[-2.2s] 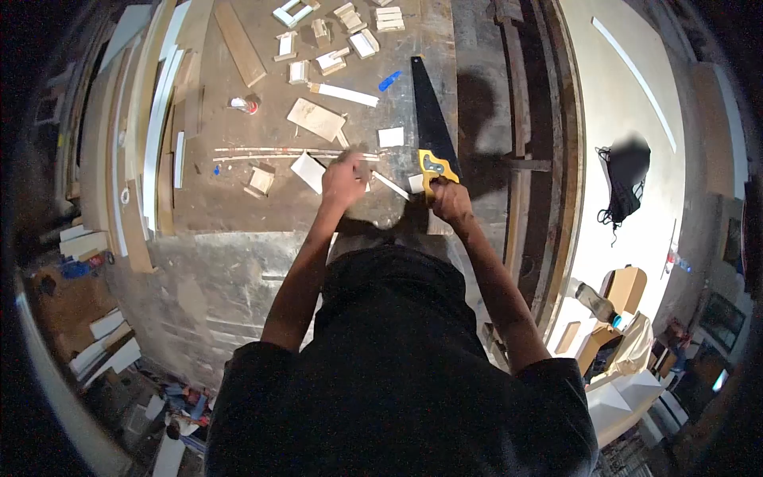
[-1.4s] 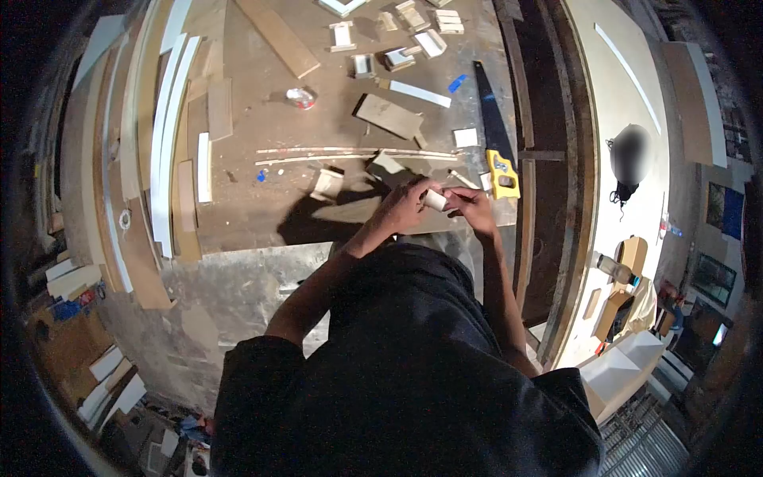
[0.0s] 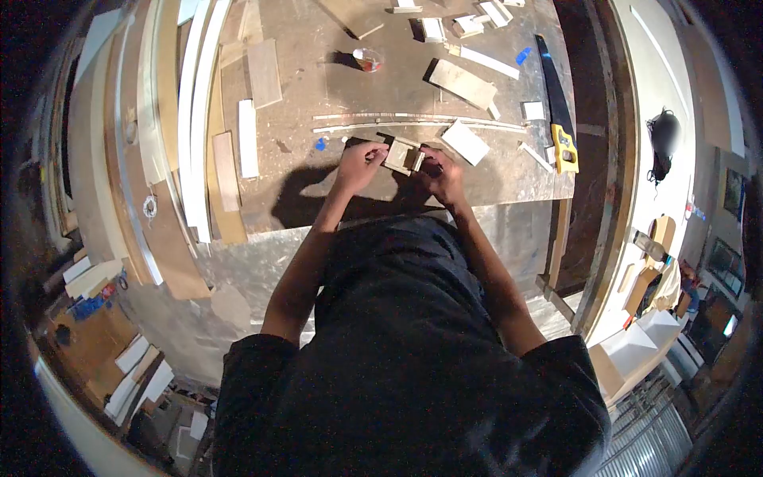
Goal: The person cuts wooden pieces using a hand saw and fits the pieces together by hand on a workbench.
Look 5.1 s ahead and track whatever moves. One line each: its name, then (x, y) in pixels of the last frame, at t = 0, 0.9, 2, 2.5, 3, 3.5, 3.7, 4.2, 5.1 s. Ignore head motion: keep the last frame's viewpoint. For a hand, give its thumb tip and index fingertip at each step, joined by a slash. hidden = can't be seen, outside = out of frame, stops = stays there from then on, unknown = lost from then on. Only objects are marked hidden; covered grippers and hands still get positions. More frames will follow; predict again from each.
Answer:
small white square piece: (416, 161) (427, 159) (438, 155) stops
medium white wooden tile: (533, 111) (533, 111) (533, 111) (534, 109) (479, 169) stops
small white square piece: (551, 155) (551, 155) (551, 155) (551, 155) (551, 155) hidden hidden hidden (433, 159)
left hand: (384, 152)/(386, 145) (381, 146)/(385, 143) (368, 171)/(370, 171) (361, 172)/(362, 169) (367, 148)/(369, 143) (345, 156)/(349, 152) (348, 161)/(351, 158) (353, 156)/(356, 153) (378, 151)/(379, 148)
right hand: (420, 172)/(423, 148) (423, 170)/(430, 148) (525, 143)/(532, 132) (540, 125)/(544, 105) (486, 177)/(488, 166) (546, 144)/(565, 149) (551, 144)/(569, 151) (517, 148)/(526, 140) (437, 169)/(438, 153)

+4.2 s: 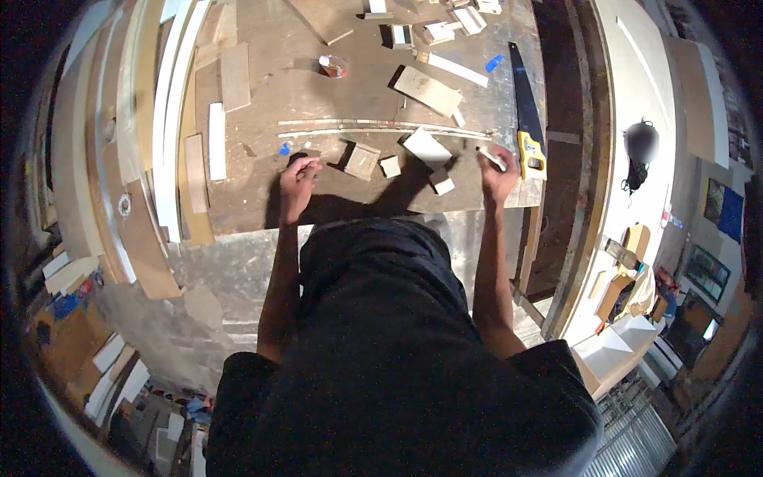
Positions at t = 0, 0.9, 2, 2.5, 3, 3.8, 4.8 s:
medium white wooden tile: (441, 181) (441, 181) (441, 181) (441, 181) (433, 177) (365, 184) (345, 156)
small white square piece: hidden (392, 166) (376, 168) (390, 162) (359, 156) (304, 146) (304, 146)
left hand: (314, 162)/(317, 159) (338, 158)/(340, 154) (346, 158)/(347, 154) (343, 155)/(345, 151) (333, 156)/(328, 146) (359, 188)/(365, 170) (342, 172)/(350, 139)
right hand: (478, 156)/(488, 148) (396, 176)/(397, 160) (376, 178)/(383, 157) (388, 173)/(396, 151) (405, 171)/(426, 156) (370, 197)/(363, 167) (373, 182)/(378, 158)

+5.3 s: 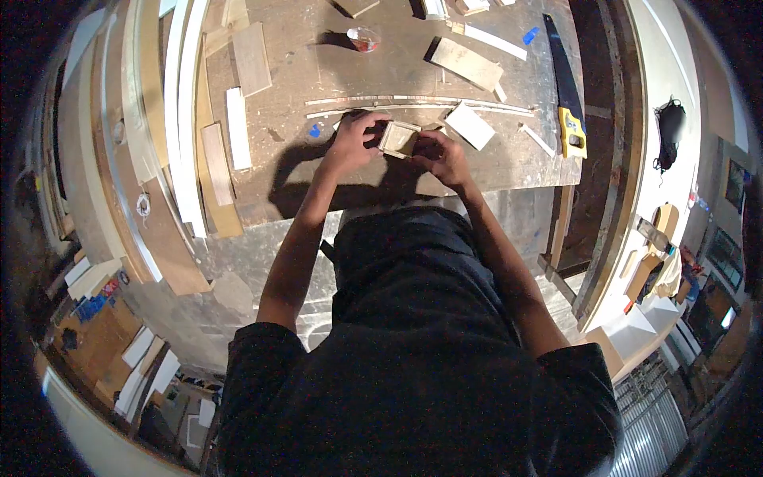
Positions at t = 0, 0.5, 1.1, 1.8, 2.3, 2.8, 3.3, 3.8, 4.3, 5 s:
medium white wooden tile: (385, 136) (385, 135) (387, 139) (386, 142) (386, 141) (372, 136) (354, 186) stops
small white square piece: (336, 125) (336, 125) (336, 125) (336, 125) (336, 125) (340, 127) (344, 129) (376, 136) (386, 140) (388, 139)
left hand: (382, 150)/(389, 116) (379, 151)/(387, 118) (383, 154)/(389, 121) (380, 153)/(387, 121) (385, 151)/(379, 124) (367, 134)/(365, 121) (349, 140)/(344, 115) (377, 134)/(367, 126) (385, 141)/(385, 128) (388, 142)/(381, 132)

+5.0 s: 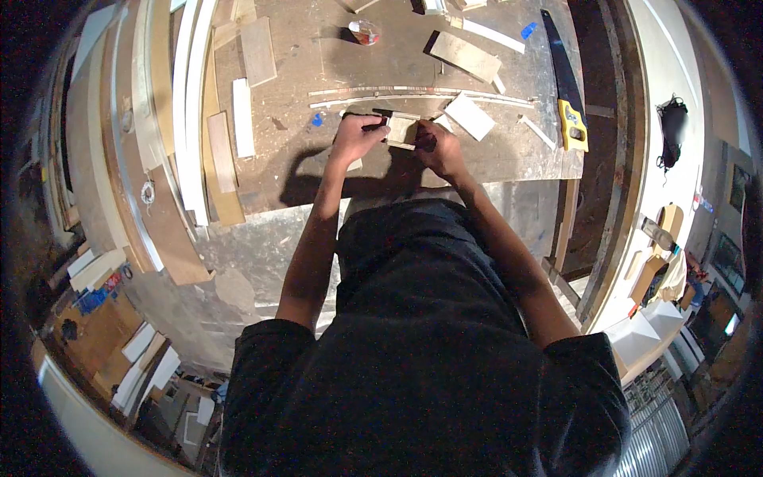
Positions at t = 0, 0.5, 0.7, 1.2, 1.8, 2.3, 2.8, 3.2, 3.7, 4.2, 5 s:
larger white rectangular panel: (470, 116) (470, 116) (470, 116) (470, 116) (467, 110) (456, 112) (447, 154) (425, 144) stops
small white square piece: (444, 122) (444, 122) (444, 122) (457, 149) (465, 140) stops
small white square piece: (387, 126) (386, 127) (386, 127) (364, 118) (342, 111) stops
left hand: (388, 130)/(381, 121) (385, 133)/(380, 127) (387, 131)/(384, 128) (364, 121)/(360, 117) (326, 118)/(321, 110) (384, 134)/(375, 115) (378, 124)/(376, 116) (382, 122)/(385, 118) (388, 125)/(389, 124) (388, 127)/(388, 122) (396, 119)/(388, 109)
right hand: (418, 149)/(421, 120) (419, 150)/(422, 120) (417, 151)/(421, 121) (442, 154)/(446, 133) (475, 126)/(486, 107) (473, 123)/(476, 112) (450, 160)/(450, 155) (427, 149)/(435, 141) (420, 155)/(431, 139) stops

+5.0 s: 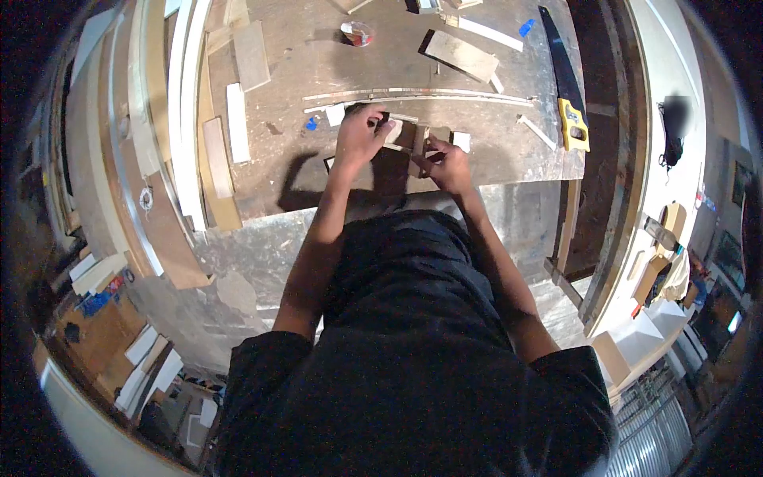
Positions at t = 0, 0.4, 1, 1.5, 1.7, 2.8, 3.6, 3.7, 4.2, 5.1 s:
left hand: (391, 121)/(383, 111) (405, 130)/(410, 115) stops
right hand: (416, 158)/(426, 137) (423, 155)/(428, 141) (414, 154)/(424, 133) (412, 153)/(419, 129) (412, 150)/(419, 129) (409, 154)/(416, 142) (413, 155)/(414, 144) (414, 156)/(414, 147) (414, 161)/(416, 150) (424, 150)/(427, 145)

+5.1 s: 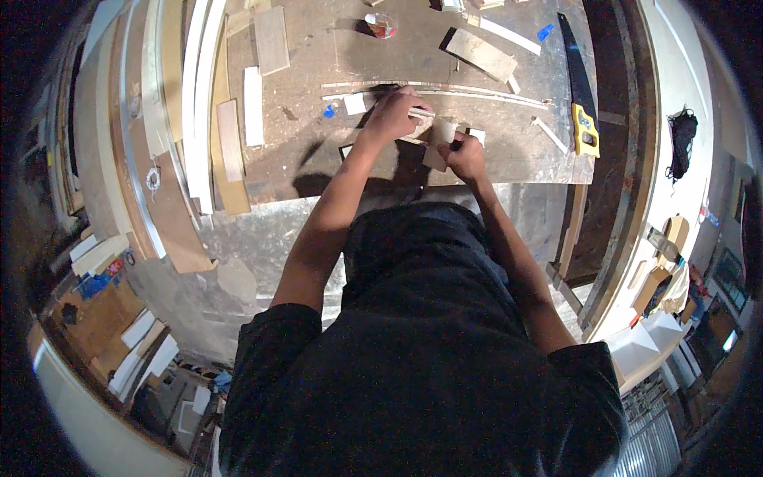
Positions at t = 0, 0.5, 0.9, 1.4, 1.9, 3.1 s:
hand saw with yellow handle: (581, 87) (581, 87) (581, 87) (586, 88) (597, 91) (648, 152)
larger white rectangular panel: (440, 143) (475, 147) (530, 146) (571, 155) (558, 154) (605, 138)
left hand: (420, 123)/(429, 109) (429, 110)/(435, 90) (520, 142)/(513, 138) (566, 148)/(563, 145) (553, 148)/(550, 145) (602, 140)/(599, 120)
right hand: (441, 145)/(443, 140) (474, 149)/(470, 138) (529, 151)/(527, 142) (592, 147)/(603, 146) (617, 143)/(613, 142) (650, 175)/(645, 174)

